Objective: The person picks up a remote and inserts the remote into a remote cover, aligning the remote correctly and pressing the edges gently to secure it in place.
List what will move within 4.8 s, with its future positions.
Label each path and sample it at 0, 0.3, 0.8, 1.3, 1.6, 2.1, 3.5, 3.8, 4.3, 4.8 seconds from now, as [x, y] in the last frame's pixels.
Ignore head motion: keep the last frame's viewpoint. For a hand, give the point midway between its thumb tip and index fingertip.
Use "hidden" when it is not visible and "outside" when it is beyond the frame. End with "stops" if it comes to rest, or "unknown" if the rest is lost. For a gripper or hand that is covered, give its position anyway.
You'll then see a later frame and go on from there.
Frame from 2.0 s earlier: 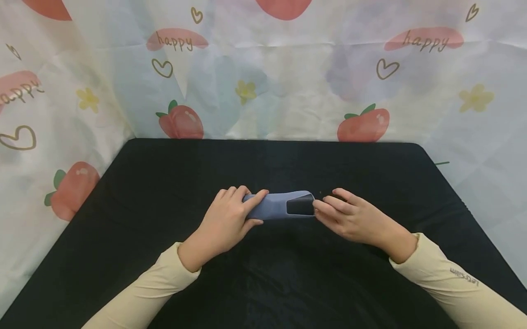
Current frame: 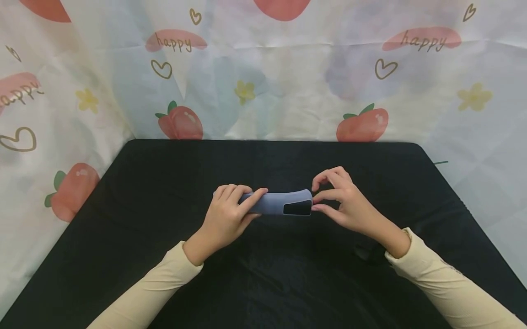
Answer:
blue silicone remote cover: [272, 203] [271, 198] [269, 191] [277, 193] [277, 187] [274, 191] [288, 186] [287, 187] [287, 188] [282, 158]
black remote control: [296, 207] [296, 202] [292, 190] [296, 192] [300, 186] [304, 188] [322, 185] [321, 188] [317, 187] [287, 162]
left hand: [272, 200] [271, 197] [271, 193] [278, 193] [277, 190] [282, 189] [270, 187] [274, 189] [278, 189] [273, 148]
right hand: [321, 207] [322, 202] [326, 201] [309, 190] [326, 185] [330, 188] [325, 184] [323, 187] [319, 187] [310, 171]

